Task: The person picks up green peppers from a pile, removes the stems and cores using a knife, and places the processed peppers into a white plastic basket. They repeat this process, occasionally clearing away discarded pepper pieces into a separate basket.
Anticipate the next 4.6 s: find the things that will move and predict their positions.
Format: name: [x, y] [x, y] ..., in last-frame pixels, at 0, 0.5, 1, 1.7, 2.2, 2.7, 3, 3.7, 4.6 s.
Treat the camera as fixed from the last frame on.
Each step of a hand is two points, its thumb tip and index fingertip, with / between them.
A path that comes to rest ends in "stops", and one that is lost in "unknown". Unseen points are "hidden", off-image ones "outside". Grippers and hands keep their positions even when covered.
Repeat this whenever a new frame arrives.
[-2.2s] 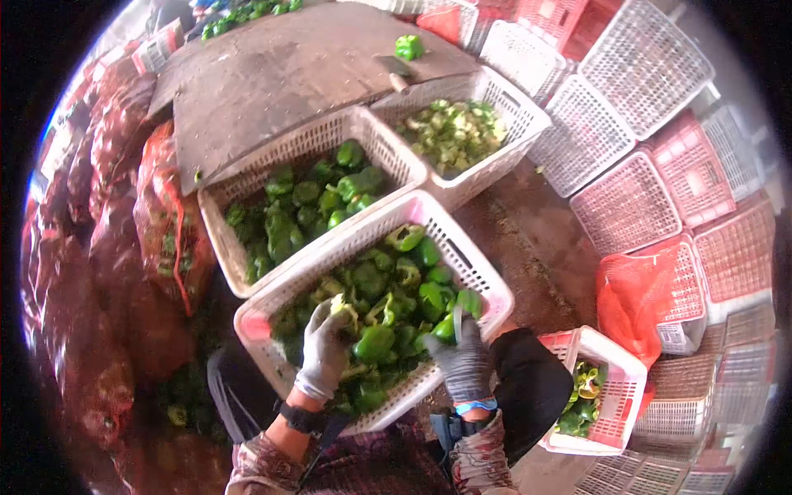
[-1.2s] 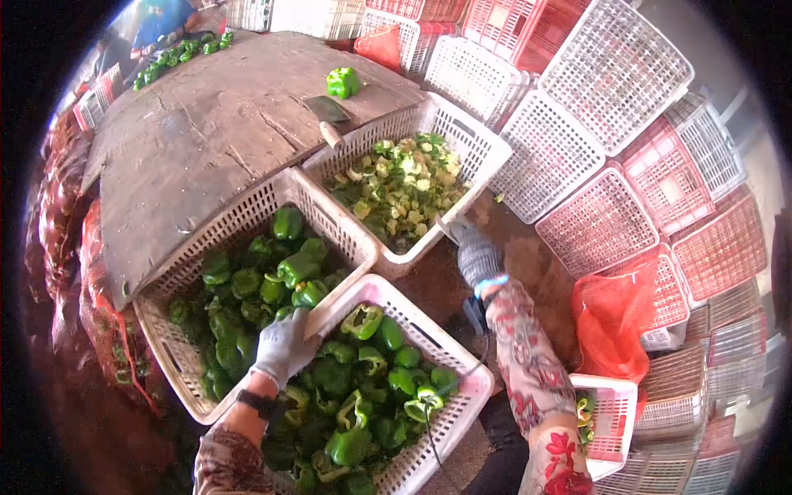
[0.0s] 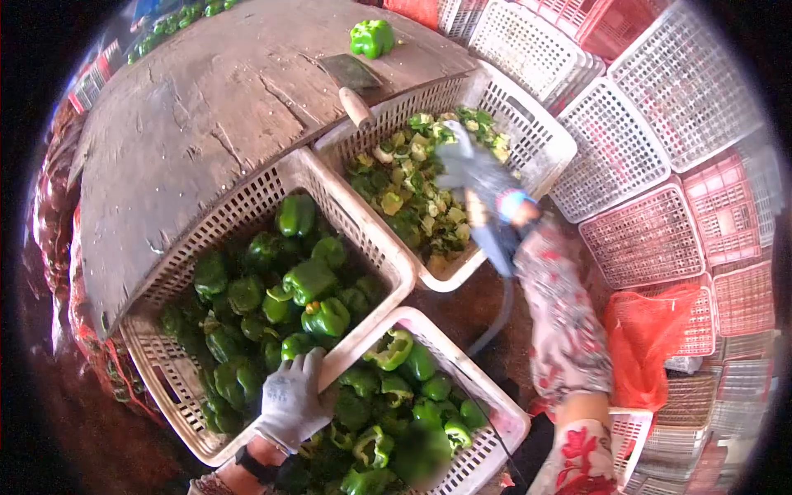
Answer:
curved knife with wooden handle: [463, 146] [445, 143] [427, 221] outside outside outside hidden outside outside
left hand: [328, 392]/[319, 353] [336, 386]/[319, 348] [327, 394]/[317, 350] [284, 423]/[266, 389] outside outside outside outside outside
right hand: [450, 158]/[444, 151] [444, 152]/[442, 131] [433, 238]/[438, 235] outside outside outside unknown

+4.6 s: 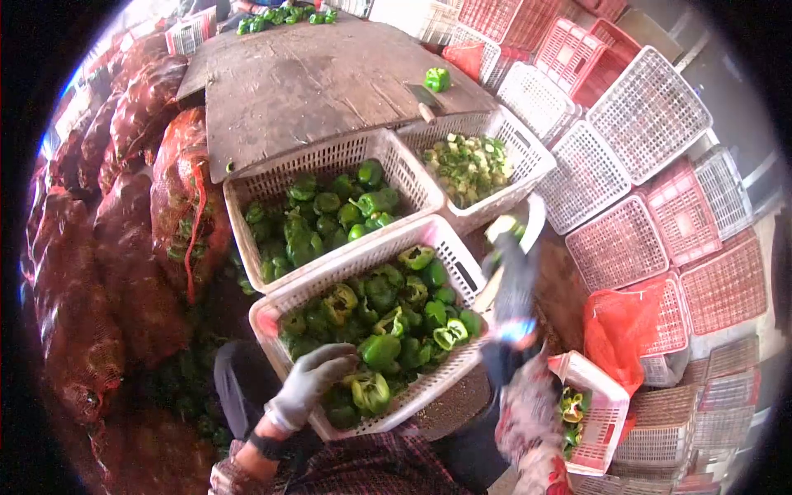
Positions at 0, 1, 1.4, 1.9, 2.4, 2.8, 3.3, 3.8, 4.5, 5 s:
curved knife with wooden handle: [521, 245] [440, 401] [302, 401] [408, 386] [437, 358] [435, 369] [419, 355] [509, 201] [401, 370] [262, 406]
green bell pepper: hidden [210, 388] [169, 406] [359, 371] [411, 360] [408, 371] [387, 354] hidden hidden hidden
left hand: [340, 363]/[348, 350] [227, 408]/[218, 391] [183, 417]/[165, 393] [344, 361]/[348, 335] [400, 382]/[394, 344] [403, 378]/[400, 363] [350, 344]/[374, 345] [207, 352]/[213, 336] [240, 455]/[224, 441] [189, 453]/[197, 385]
right hand: [496, 236]/[505, 226] [428, 386]/[426, 377] [289, 410]/[293, 393] [378, 403]/[386, 367] [409, 376]/[422, 347] [414, 388]/[411, 363] [398, 374]/[405, 343] [485, 208]/[484, 207] [364, 369]/[376, 347] [255, 425]/[256, 400]

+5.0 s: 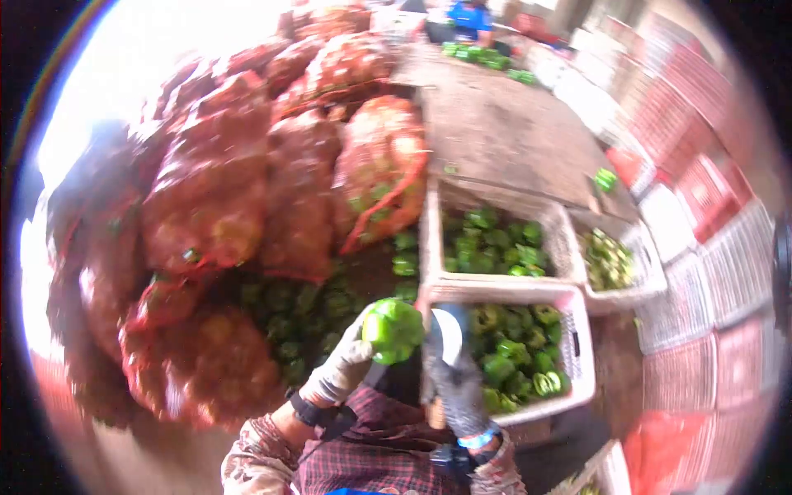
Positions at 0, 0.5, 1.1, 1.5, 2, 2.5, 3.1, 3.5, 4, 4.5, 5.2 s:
curved knife with wooden handle: [445, 349] [549, 375] [489, 401] [534, 381] [543, 390] [635, 327] [528, 365] [535, 385] [559, 395] [609, 322] [486, 410]
green bell pepper: [392, 329] [521, 353] [506, 336] [520, 374] [496, 380] [505, 354] [522, 350] [527, 374] [520, 365] hidden hidden
left hand: [375, 350]/[397, 306] [524, 359]/[511, 331] [509, 341]/[496, 323] [524, 376]/[519, 357] [492, 347]/[512, 368] [500, 333]/[509, 339] [521, 341]/[518, 333] [532, 379]/[528, 362] [510, 365]/[507, 356] [328, 298]/[329, 292] [336, 321]/[328, 313]
right hand: [435, 360]/[436, 344] [533, 379]/[540, 370] [483, 407]/[488, 399] [504, 383]/[527, 368] [542, 391]/[531, 378] [640, 300]/[639, 303] [508, 373]/[519, 360] [513, 393]/[524, 378] [567, 377]/[557, 377] [618, 271]/[621, 269] [480, 398]/[477, 399]

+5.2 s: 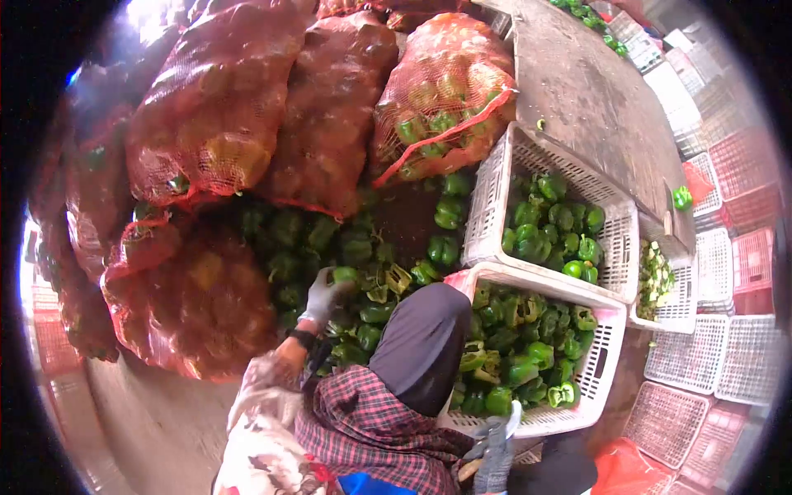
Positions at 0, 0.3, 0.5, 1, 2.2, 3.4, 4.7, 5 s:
curved knife with wooden handle: [501, 436] [509, 374] [570, 398] [573, 418] [560, 430] [576, 394] [679, 364] [619, 390]
green bell pepper: [343, 280] [435, 329] [560, 382] [566, 391] [541, 413] [569, 387] hidden hidden
left hand: [350, 284]/[342, 268] [409, 340]/[444, 294] [547, 405]/[543, 343] [569, 415]/[566, 362] [549, 399]/[550, 397] [572, 394]/[574, 364] [406, 266]/[409, 250] [297, 323]/[289, 309]
right hand: [500, 424]/[494, 417] [491, 391]/[520, 350] [543, 399]/[570, 367] [559, 422]/[591, 401] [555, 431]/[542, 421] [554, 401]/[574, 379] [664, 357]/[656, 353] [615, 380]/[611, 373]

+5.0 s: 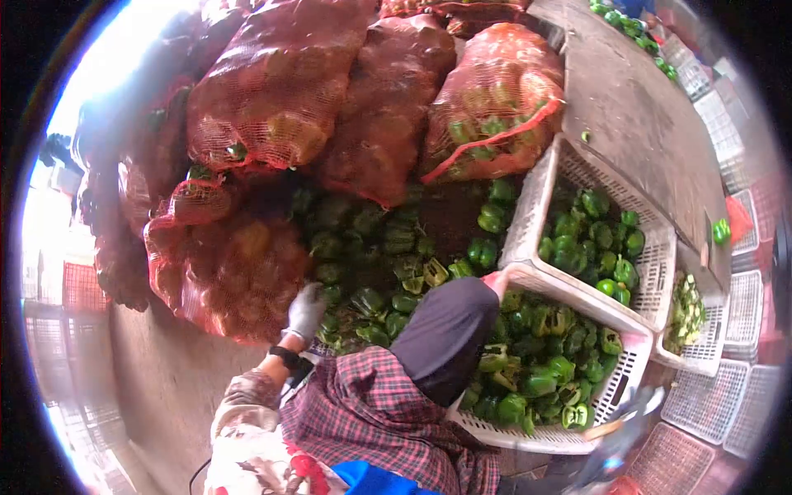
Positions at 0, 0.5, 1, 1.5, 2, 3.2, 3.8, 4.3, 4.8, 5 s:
curved knife with wooden handle: [631, 415] [506, 438] [544, 372] [572, 427] [528, 426] [536, 450] [527, 459] [555, 431] [539, 431] [539, 430]
green bell pepper: [328, 296] [337, 283] [528, 369] [548, 402] [546, 402] [524, 448] [513, 438] [536, 415] [527, 424] [530, 432]
left hand: [325, 296]/[320, 282] [339, 287]/[330, 275] [501, 399]/[526, 329] [556, 390]/[559, 374] [546, 386]/[548, 378] [537, 453]/[536, 439] [535, 415]/[533, 434] [547, 396]/[549, 399] [534, 425]/[535, 418] [538, 436]/[539, 427]
right hand: [629, 403]/[626, 396] [506, 431]/[502, 417] [506, 392]/[525, 366] [548, 436]/[564, 424] [519, 438]/[514, 444] [511, 446]/[539, 436] [511, 461]/[510, 448] [538, 431]/[567, 417] [514, 423]/[548, 418] [513, 431]/[549, 421]

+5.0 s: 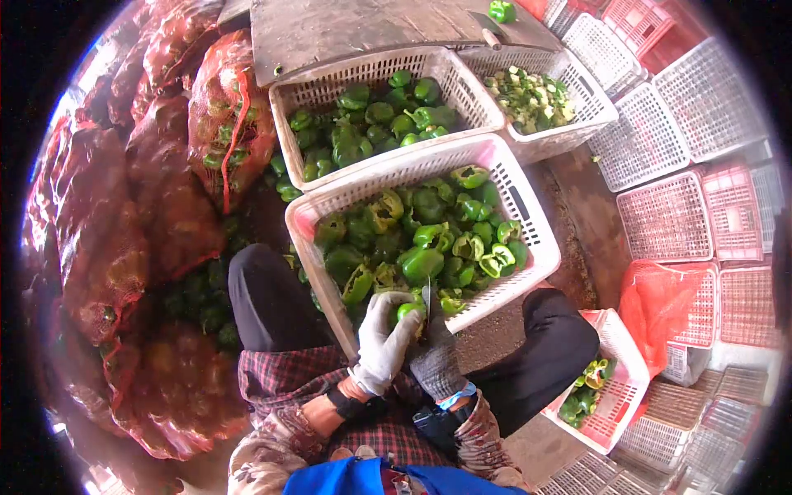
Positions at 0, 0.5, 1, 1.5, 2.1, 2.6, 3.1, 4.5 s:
curved knife with wooden handle: [428, 306] [464, 320] [522, 249] [534, 171] [371, 348] [350, 274] [402, 295] [457, 319]
green bell pepper: hidden hidden hidden [207, 339] [226, 326] [304, 283] [387, 276] [398, 315]
left hand: [415, 312]/[413, 304] [398, 292]/[422, 297] [317, 225]/[327, 214] [197, 355]/[196, 350] [223, 323]/[219, 319] [286, 337]/[275, 249] [390, 294]/[371, 239] [373, 276]/[406, 286]
right hand: [401, 326]/[431, 289] [447, 323]/[432, 314] [528, 220]/[512, 222] [515, 153]/[510, 157] [361, 353]/[363, 334] [332, 291]/[330, 285] [399, 309]/[408, 317] [434, 334]/[430, 319]

